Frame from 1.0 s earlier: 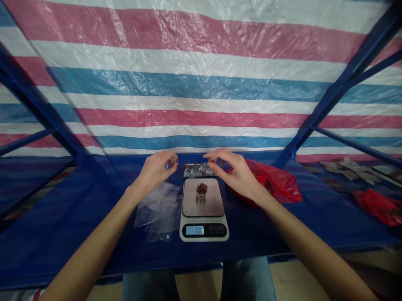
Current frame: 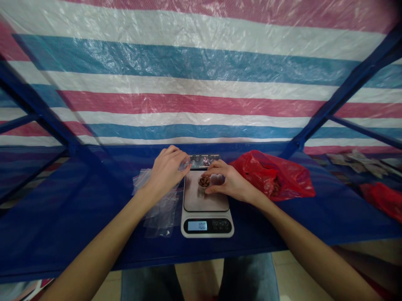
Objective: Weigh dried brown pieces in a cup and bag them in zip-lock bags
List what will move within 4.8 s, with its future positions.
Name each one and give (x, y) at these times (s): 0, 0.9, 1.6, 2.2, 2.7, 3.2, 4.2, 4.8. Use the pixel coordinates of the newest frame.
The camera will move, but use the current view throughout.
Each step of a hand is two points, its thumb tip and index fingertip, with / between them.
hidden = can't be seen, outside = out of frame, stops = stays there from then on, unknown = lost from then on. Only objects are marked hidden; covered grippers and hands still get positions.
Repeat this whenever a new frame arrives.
small clear plastic cup: (204, 183) (201, 176) (197, 170) (197, 166) (197, 166) (233, 172) hidden hidden
clear zip-lock bag: (183, 165) (193, 170) (190, 169) (191, 170) (191, 170) (185, 164) (191, 174) (192, 173)
portion of dried brown pieces: (204, 180) (201, 173) (194, 169) (193, 172) (191, 171) hidden hidden hidden
single dried brown piece: hidden hidden hidden (207, 178) (207, 178) (207, 178) (207, 177) (194, 172)
left hand: (190, 164)/(188, 164) (192, 172)/(195, 170) (191, 172)/(194, 167) (198, 175)/(200, 169) (201, 173)/(203, 169) (197, 160)/(199, 162) (196, 171)/(201, 171) (195, 173)/(198, 171)
right hand: (204, 192)/(201, 179) (200, 179)/(199, 174) (201, 172)/(194, 162) (205, 168)/(191, 163) (205, 165)/(191, 163) (228, 176)/(233, 165) (210, 179)/(208, 178) (198, 168)/(195, 171)

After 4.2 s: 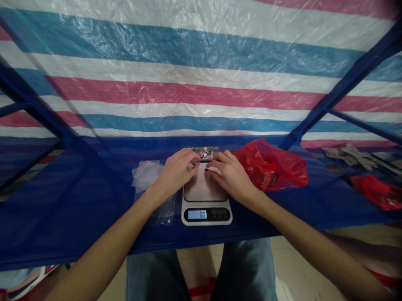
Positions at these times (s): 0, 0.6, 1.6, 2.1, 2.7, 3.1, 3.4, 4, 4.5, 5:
clear zip-lock bag: (191, 166) (191, 165) (194, 164) (197, 167) (197, 161) (201, 160) (206, 160) (202, 167) (205, 174) (207, 173)
red plastic bag: (271, 166) (271, 166) (262, 168) (272, 167) stops
portion of dried brown pieces: hidden hidden hidden hidden (196, 166) (197, 165) (204, 166) (202, 173) (205, 181) (206, 179)
single dried brown piece: (207, 169) (195, 162) hidden hidden hidden hidden hidden hidden hidden hidden
left hand: (196, 163)/(200, 162) (195, 165)/(198, 163) (199, 163)/(204, 162) (203, 165)/(209, 161) (209, 169)/(211, 156) (212, 176)/(211, 155) (217, 176)/(218, 163) (198, 150)/(200, 160) (206, 158)/(204, 168) (205, 157)/(204, 168)
right hand: (209, 171)/(207, 170) (198, 159)/(195, 162) (264, 168)/(256, 167) (245, 154)/(240, 155) (206, 156)/(203, 161) (210, 149)/(212, 152) (218, 143)/(221, 149) (209, 154)/(211, 165) (205, 158)/(206, 170) (208, 159)/(212, 168)

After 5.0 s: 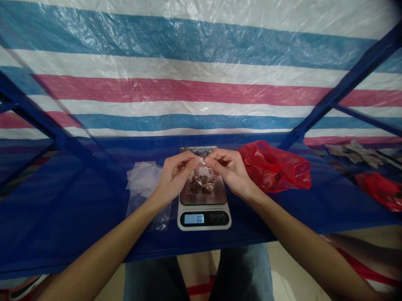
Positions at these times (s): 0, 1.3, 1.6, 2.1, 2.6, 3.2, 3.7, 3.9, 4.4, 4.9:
small clear plastic cup: (232, 182) (232, 182) (232, 182) (232, 182) (232, 182) (232, 182) (232, 182) (230, 183) (223, 158) (224, 160)
clear zip-lock bag: (202, 176) (81, 185) (82, 186) (84, 188) stops
clear zip-lock bag: hidden hidden (145, 175) (152, 176) (156, 163) (155, 153) (163, 172) (162, 171) (165, 173) (162, 162)
portion of dried brown pieces: (202, 184) (75, 192) (77, 193) (80, 194) stops
left hand: (201, 159)/(200, 170) (82, 163)/(76, 161) (108, 173)/(113, 162) (154, 181)/(156, 166) (166, 156)/(157, 160) (165, 137)/(159, 149) (173, 160)/(156, 166) (172, 159)/(157, 168) (173, 162)/(164, 167) (168, 150)/(161, 143)
right hand: (204, 161)/(208, 171) (215, 157)/(218, 167) (217, 155)/(221, 166) (207, 167)/(212, 176) (207, 165)/(211, 174) (209, 160)/(206, 164) (219, 164)/(217, 162) (231, 185)/(221, 174) (219, 154)/(214, 154) (216, 161)/(213, 154)

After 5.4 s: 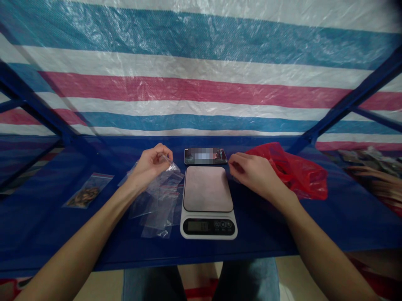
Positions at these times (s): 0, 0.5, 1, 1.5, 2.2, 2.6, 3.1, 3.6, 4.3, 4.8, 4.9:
small clear plastic cup: (234, 171) hidden hidden hidden (242, 186) stops
red plastic bag: (289, 171) (289, 171) (289, 171) (289, 171) (271, 176) (274, 172) (267, 170) (268, 167) (269, 161) stops
left hand: (175, 163)/(172, 162) (185, 164)/(179, 168) (170, 164)/(171, 165) (175, 174)/(172, 172) (175, 161)/(179, 162) (175, 162)/(180, 164) (183, 169)/(187, 171) (182, 167)/(186, 169) stops
right hand: (232, 165)/(231, 169) (228, 172)/(228, 172) (230, 170)/(231, 170) (228, 166)/(226, 169) (296, 179)/(288, 184) (266, 179)/(257, 172) (266, 172)/(254, 174) unknown

